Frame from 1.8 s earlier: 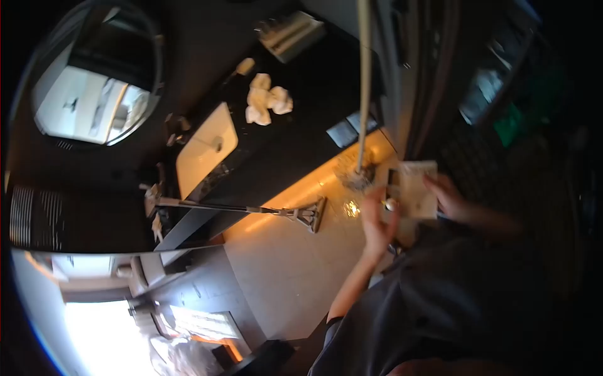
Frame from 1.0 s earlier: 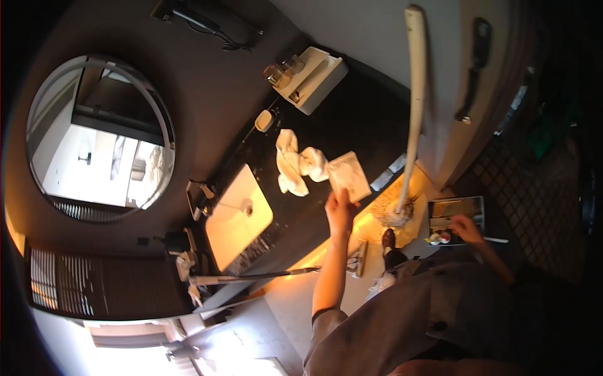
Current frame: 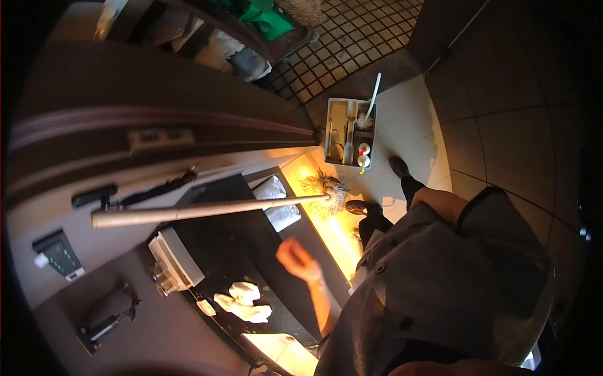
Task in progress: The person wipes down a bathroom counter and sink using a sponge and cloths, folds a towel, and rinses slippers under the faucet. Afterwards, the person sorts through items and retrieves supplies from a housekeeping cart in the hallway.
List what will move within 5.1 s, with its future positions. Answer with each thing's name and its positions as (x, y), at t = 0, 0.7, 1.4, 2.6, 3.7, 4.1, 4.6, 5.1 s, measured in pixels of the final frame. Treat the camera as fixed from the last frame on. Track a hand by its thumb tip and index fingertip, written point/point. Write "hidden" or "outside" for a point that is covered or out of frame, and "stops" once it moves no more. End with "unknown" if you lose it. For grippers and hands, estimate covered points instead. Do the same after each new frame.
small white packet: (206, 306) (206, 306) (206, 306) (206, 306) (204, 309) (207, 317) (228, 301) (226, 292)
white soap dish: (204, 307) (204, 307) (204, 307) (204, 307) (205, 309) (208, 319) (228, 306) (226, 297)
white hand towel: (244, 303) (244, 303) (244, 303) (200, 295) (190, 224) stops
round yellow sponge: (336, 152) (337, 144) (319, 162) (247, 369) (233, 337) (217, 323) (195, 314) (200, 313)
left hand: (295, 245)/(291, 240) (342, 146)/(335, 150) (318, 174)/(320, 167) (267, 353)/(261, 351) (248, 324)/(235, 324) (226, 309)/(215, 309) (201, 302)/(196, 301) (206, 302)/(204, 301)
right hand: (409, 212)/(416, 195) (428, 202)/(435, 181) (414, 191)/(421, 175) (205, 299)/(189, 304) (205, 314)/(192, 305) (213, 323)/(195, 321) (234, 310)/(214, 309) (234, 302)/(214, 301)

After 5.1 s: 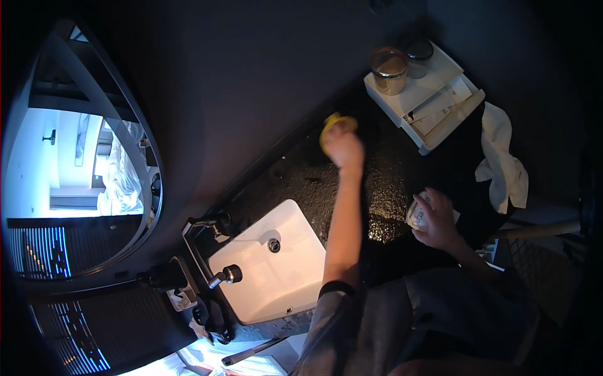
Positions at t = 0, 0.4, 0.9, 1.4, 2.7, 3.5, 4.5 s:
small white packet: (427, 213) (432, 205) (423, 196) (422, 196) (455, 180) (447, 162) (463, 176)
white soap dish: (418, 212) (422, 204) (415, 195) (413, 195) (449, 182) hidden (454, 167)
round yellow sponge: (337, 134) (322, 131) (323, 110) (333, 115) (302, 164) (247, 221) (324, 222)
left hand: (347, 137)/(341, 129) (332, 137)/(335, 124) (332, 122)/(332, 104) (343, 120)/(341, 106) (312, 167)/(307, 156) (249, 234)/(245, 226) (330, 254)/(336, 237)
right hand: (418, 230)/(417, 197) (421, 221)/(421, 188) (416, 214)/(417, 180) (414, 213)/(416, 178) (447, 188)/(456, 159) (437, 168)/(444, 144) (454, 123)/(442, 108)

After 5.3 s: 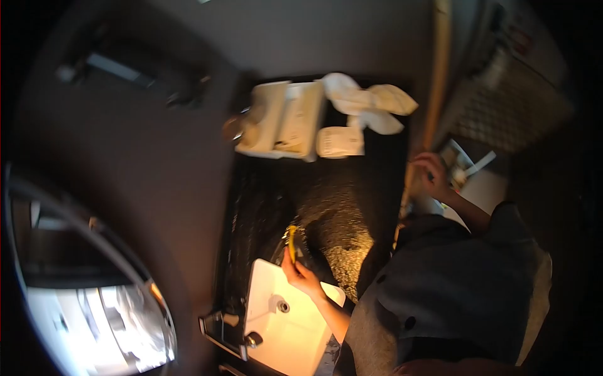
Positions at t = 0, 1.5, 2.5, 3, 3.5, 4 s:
round yellow sponge: (295, 243) (334, 231) stops
green cleaning cloth: hidden (525, 25) outside hidden hidden (549, 76)
left hand: (296, 261)/(286, 249) (517, 151)/(509, 131) (494, 8)/(481, 6) unknown
right hand: (422, 168)/(414, 163) (542, 199)/(541, 190) (541, 80)/(537, 76) unknown

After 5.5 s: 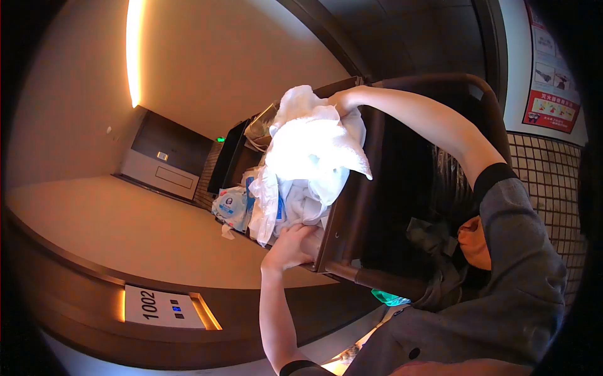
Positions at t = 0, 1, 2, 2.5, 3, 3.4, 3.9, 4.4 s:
housekeeping cart: (358, 193) (358, 193) (358, 193) (358, 193) (358, 193) (358, 193) (362, 203) (377, 200)
long white amenity sachet: hidden hidden (418, 211) (519, 290) outside (373, 334) (448, 271) (429, 352)
long white amenity sachet: hidden hidden hidden (310, 233) (261, 330) (338, 326) (431, 285) (425, 356)
left hand: (309, 257)/(316, 229) (311, 250)/(318, 225) (311, 251)/(310, 226) (295, 237)/(299, 232) (249, 337)/(253, 307) (336, 340)/(342, 323) (339, 279)/(312, 270) (329, 275)/(319, 277)
right hand: (325, 124)/(322, 119) (332, 99)/(334, 95) (503, 129)/(482, 137) unknown

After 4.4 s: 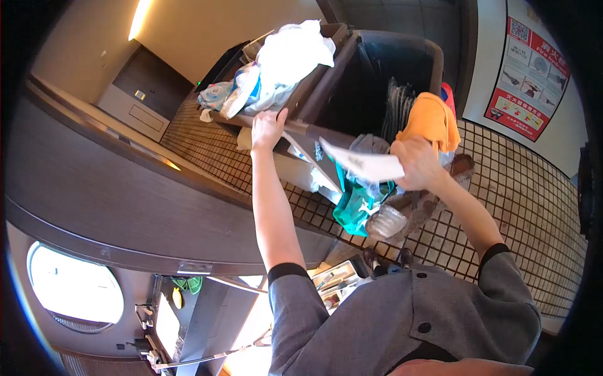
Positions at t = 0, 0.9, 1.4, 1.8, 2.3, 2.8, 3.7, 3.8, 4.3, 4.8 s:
housekeeping cart: (330, 108) (381, 134) (405, 149) (398, 151) (398, 151) (398, 151) (376, 121) (391, 111) (423, 103) (431, 116)
long white amenity sachet: (363, 162) (506, 251) (570, 202) (571, 189) (580, 177) (573, 196) (560, 218) (559, 219) (560, 221) (556, 225)
long white amenity sachet: (360, 166) (503, 256) (572, 211) (576, 199) hidden (577, 205) (560, 223) (558, 223) (559, 224) (555, 228)
flat gray bag with blue edge: hidden hidden (361, 163) (360, 152) (314, 134) (321, 134) hidden hidden hidden hidden
left hand: (285, 110)/(277, 120) (340, 145)/(327, 155) (340, 174)/(327, 172) (312, 155)/(314, 154) (279, 150)/(263, 151) (384, 149)/(385, 139) (375, 207)/(370, 194) (394, 190)/(392, 165) (401, 181)/(381, 154) (397, 173)/(383, 152)
right hand: (393, 167)/(398, 155) (471, 245)/(475, 234) (545, 231)/(551, 217) (547, 218)/(551, 203) (557, 214)/(558, 203) (552, 219)/(548, 205) (534, 228)/(530, 214) (532, 223)/(525, 215) (532, 226)/(528, 228) (521, 226)/(526, 219)

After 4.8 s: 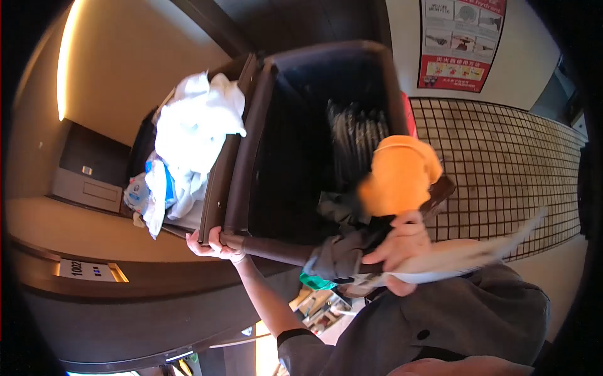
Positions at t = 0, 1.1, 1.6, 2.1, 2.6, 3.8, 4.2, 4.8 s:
housekeeping cart: (259, 169) (211, 191) (211, 191) hidden hidden hidden hidden hidden
long white amenity sachet: (462, 258) (457, 68) (409, 43) (350, 22) (346, 16) outside outside outside
long white amenity sachet: (458, 264) (454, 72) (406, 44) (347, 23) (344, 16) outside outside outside
dark paneled door: (301, 21) (301, 21) (301, 21) outside outside outside outside hidden
left hand: (222, 251)/(217, 228) (465, 65)/(447, 54) outside outside outside outside outside outside
right hand: (384, 277)/(391, 267) (470, 95)/(462, 90) (416, 53)/(415, 54) (365, 22)/(363, 22) (359, 18)/(359, 20) outside outside outside

